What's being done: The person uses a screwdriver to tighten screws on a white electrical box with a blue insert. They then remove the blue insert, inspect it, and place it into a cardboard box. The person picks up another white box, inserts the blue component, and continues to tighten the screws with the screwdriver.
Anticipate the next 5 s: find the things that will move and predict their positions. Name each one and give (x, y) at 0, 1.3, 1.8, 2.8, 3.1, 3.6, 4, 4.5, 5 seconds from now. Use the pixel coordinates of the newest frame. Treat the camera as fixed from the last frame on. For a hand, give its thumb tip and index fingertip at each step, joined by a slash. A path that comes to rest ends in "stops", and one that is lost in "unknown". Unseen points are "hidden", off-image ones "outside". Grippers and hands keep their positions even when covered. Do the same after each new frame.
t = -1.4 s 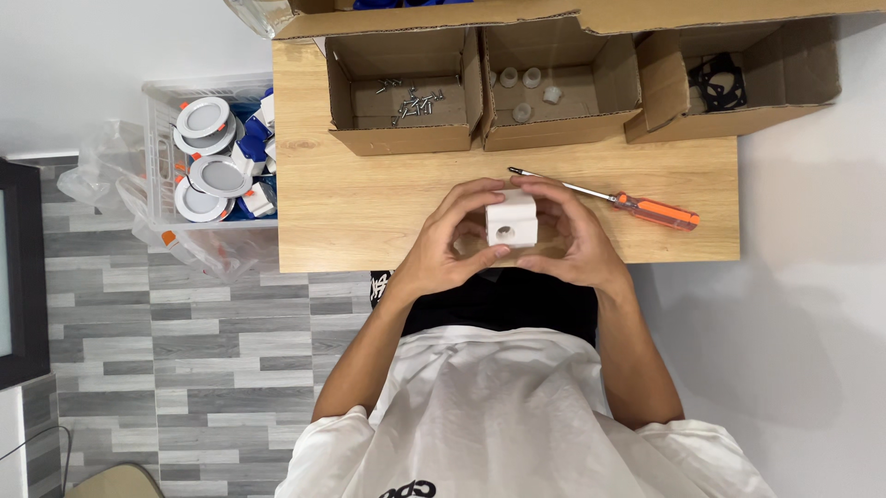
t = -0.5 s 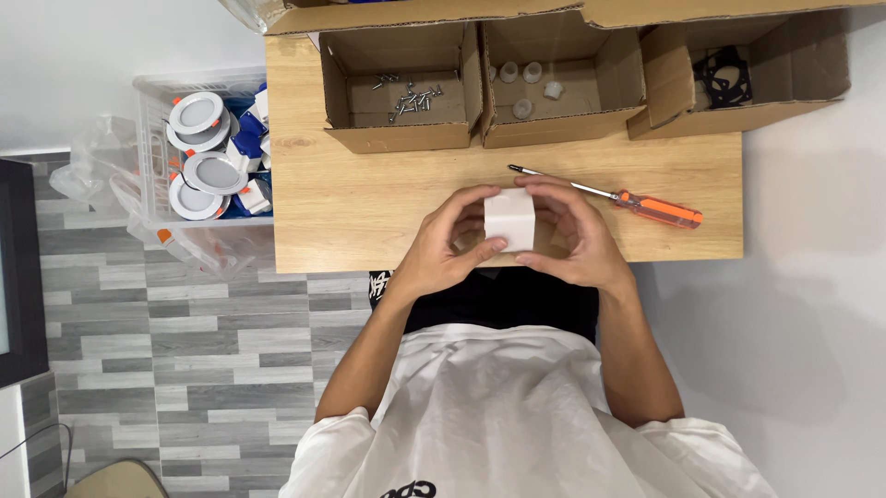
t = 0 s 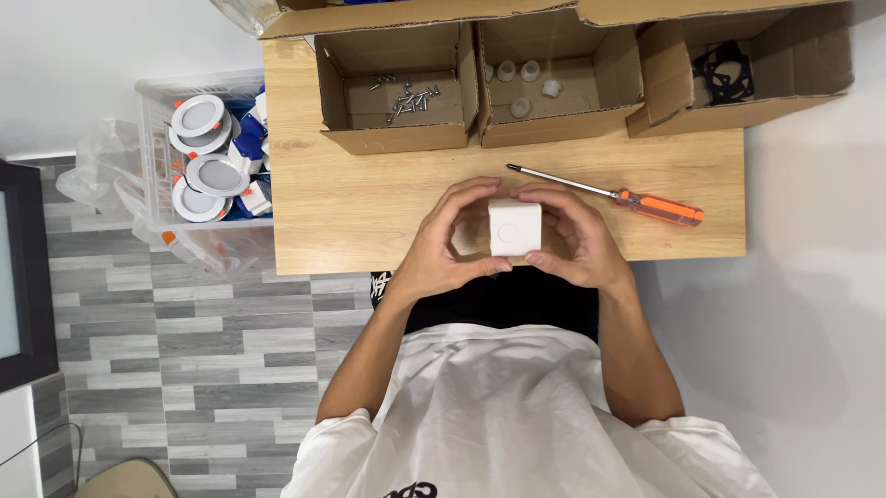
empty white plastic electrical box: (515, 228) (502, 222) (507, 221) (498, 227) (538, 186) outside outside stops
left hand: (511, 267)/(494, 188) (493, 247)/(489, 199) (498, 247)/(492, 197) (504, 255)/(491, 201) (498, 241)/(480, 182) (499, 239)/(499, 206) (501, 242)/(502, 213) (452, 238)/(455, 233) (239, 158)/(227, 153)
right hand: (526, 260)/(523, 195) (509, 262)/(525, 184) (512, 253)/(526, 197) (511, 251)/(514, 192) (545, 216)/(555, 163) outside outside (470, 232)/(464, 216) (463, 243)/(463, 238)

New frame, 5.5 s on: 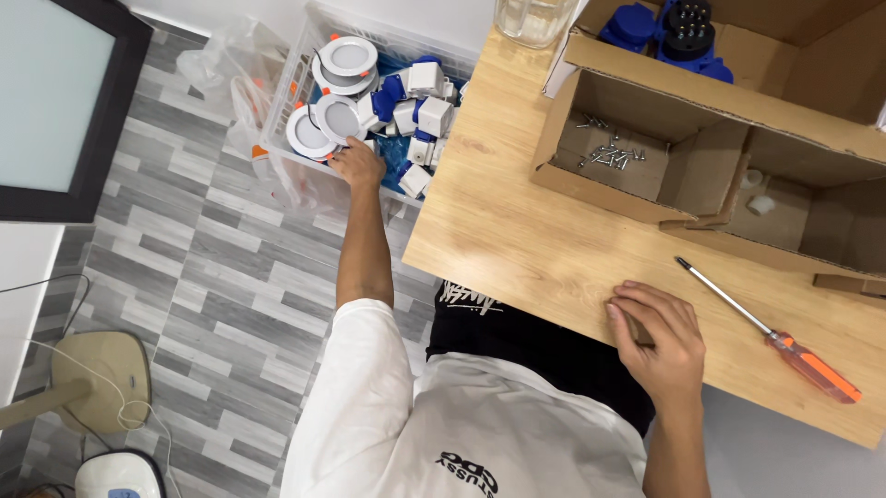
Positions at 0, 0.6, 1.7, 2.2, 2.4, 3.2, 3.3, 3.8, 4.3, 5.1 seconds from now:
white electrical box with blue insert: (371, 148) (399, 134) (666, 299) (666, 312) (670, 317) (667, 318) (667, 318) (671, 321) stops
small white plastic cable gland: hidden hidden (641, 294) (638, 311) (640, 316) (637, 322) (638, 321) (641, 327) (655, 331) (643, 330)
left hand: (382, 158)/(354, 149) (394, 133)/(381, 125) (700, 346)/(710, 294) (701, 353)/(713, 335) (713, 364)/(723, 344) (702, 374)/(680, 349) (699, 368)/(666, 342) (711, 376)/(715, 333) (712, 357)/(743, 347) (734, 370)/(707, 340)
right hand: (614, 302)/(612, 307) (620, 308)/(622, 309) (663, 329)/(716, 274) (659, 347)/(709, 297) (659, 348)/(716, 301) (663, 347)/(718, 302) (663, 346)/(720, 302) (662, 347)/(720, 302) (663, 344)/(724, 303) (672, 344)/(722, 307)

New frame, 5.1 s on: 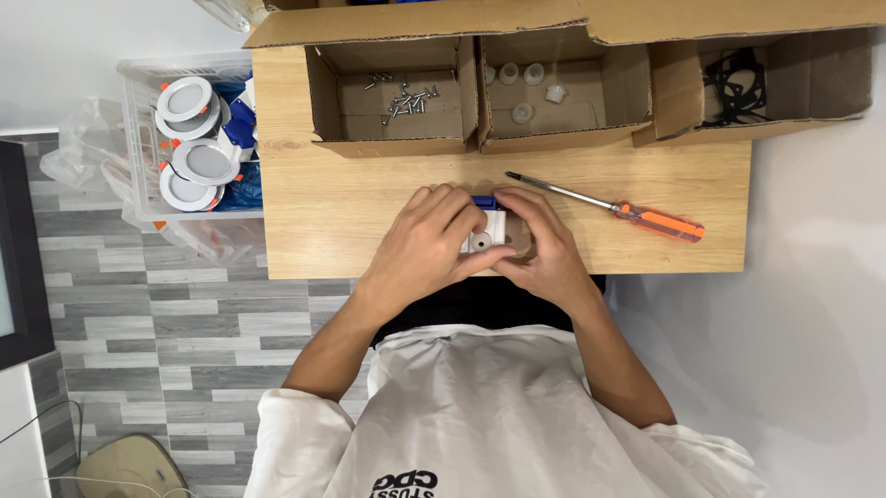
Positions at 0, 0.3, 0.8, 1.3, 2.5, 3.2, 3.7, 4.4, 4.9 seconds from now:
white electrical box with blue insert: (483, 224) (486, 226) (482, 225) (485, 228) (461, 213) stops
orange-handled screwdriver: (612, 208) (612, 208) (612, 208) (612, 208) (620, 245) (604, 244) (605, 247) (603, 243) (599, 240)
small white plastic cable gland: (482, 242) (483, 242) (491, 175) (500, 96) stops
left hand: (511, 246)/(478, 231) (507, 243)/(498, 231) (519, 111)/(527, 124) (522, 248)/(498, 206) (487, 233)/(481, 197) stops
right hand: (482, 245)/(497, 195) (479, 248)/(497, 196) (476, 258)/(498, 197) (550, 247)/(576, 205) (675, 258)/(681, 243) (656, 255)/(665, 240) (661, 259)/(667, 242) (648, 255)/(648, 232) (655, 233)/(639, 229)

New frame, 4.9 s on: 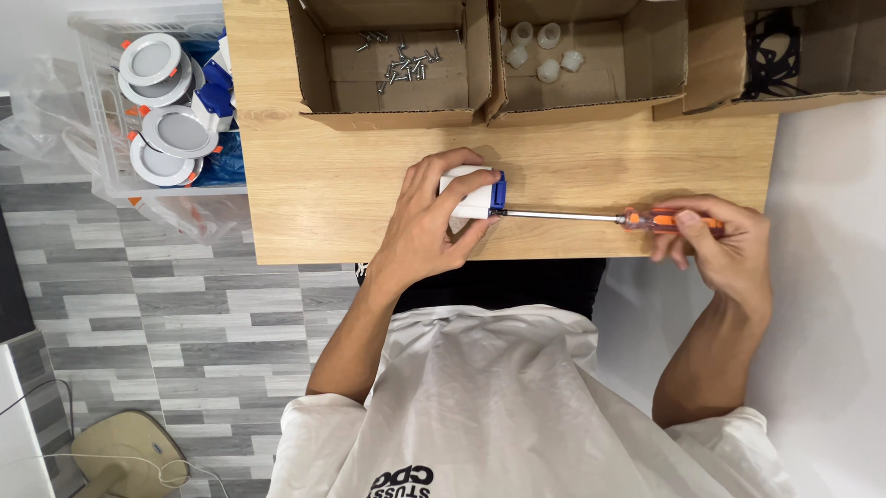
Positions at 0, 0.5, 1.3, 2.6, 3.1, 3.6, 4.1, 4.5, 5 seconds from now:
right hand: (678, 212)/(659, 206) (659, 235)/(676, 224) (676, 241)/(667, 185) (665, 234)/(685, 216) (683, 217)/(675, 207) (664, 251)/(682, 180) (679, 225)/(690, 217) (697, 208)/(666, 215) (668, 244)/(686, 229)

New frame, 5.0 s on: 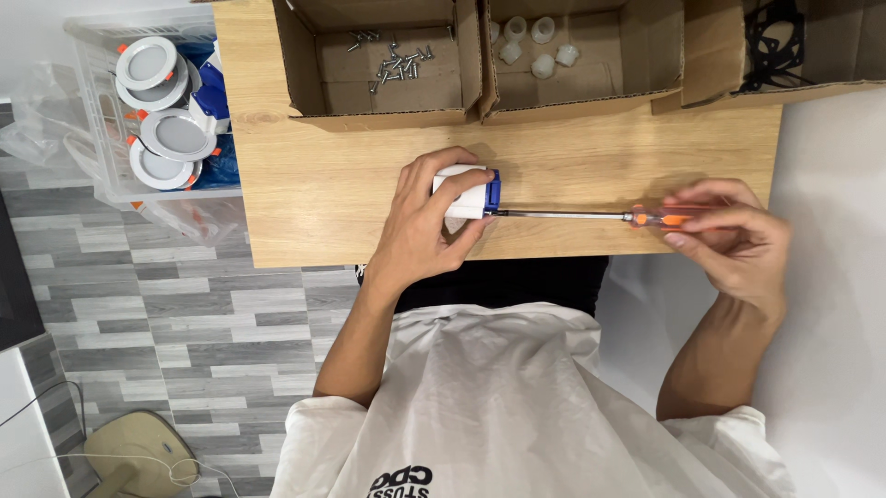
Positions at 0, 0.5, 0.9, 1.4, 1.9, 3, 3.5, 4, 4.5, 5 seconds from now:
orange-handled screwdriver: (623, 216) (625, 221) (639, 220) (642, 221) (655, 220) (654, 215) (636, 216) (629, 219) stops
small metal screw: (490, 213) (491, 214) (498, 217) (507, 223) hidden hidden hidden hidden hidden hidden
left hand: (494, 213)/(488, 174) (492, 214)/(488, 176) (501, 228)/(488, 174) (507, 230)/(508, 218) (424, 75)/(441, 73) (520, 230)/(494, 172) (512, 231)/(496, 195) stops
right hand: (668, 241)/(686, 227) (666, 238)/(682, 218) (685, 241)/(711, 226) (687, 242)/(714, 225) (704, 242)/(731, 228) (731, 229)/(732, 215) (706, 223)/(709, 212) (696, 222)/(698, 213) (709, 204)/(691, 209) (681, 217)/(677, 210)

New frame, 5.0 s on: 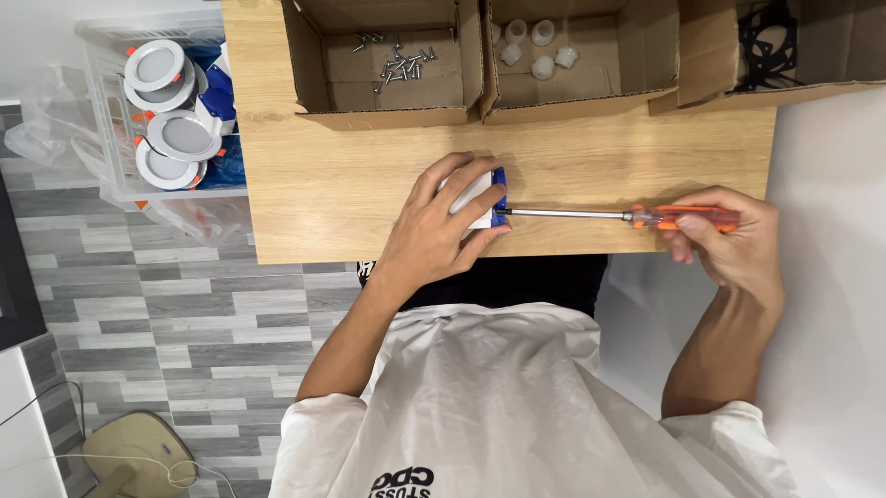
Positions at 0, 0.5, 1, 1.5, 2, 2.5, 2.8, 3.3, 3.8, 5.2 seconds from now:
right hand: (679, 215)/(676, 209) (668, 222)/(685, 205) (681, 213)/(679, 195) (695, 186)/(663, 199) (668, 220)/(683, 211) (675, 218)/(685, 194) (666, 229)/(698, 190) (679, 221)/(689, 204) (699, 201)/(673, 208) (677, 241)/(692, 196)

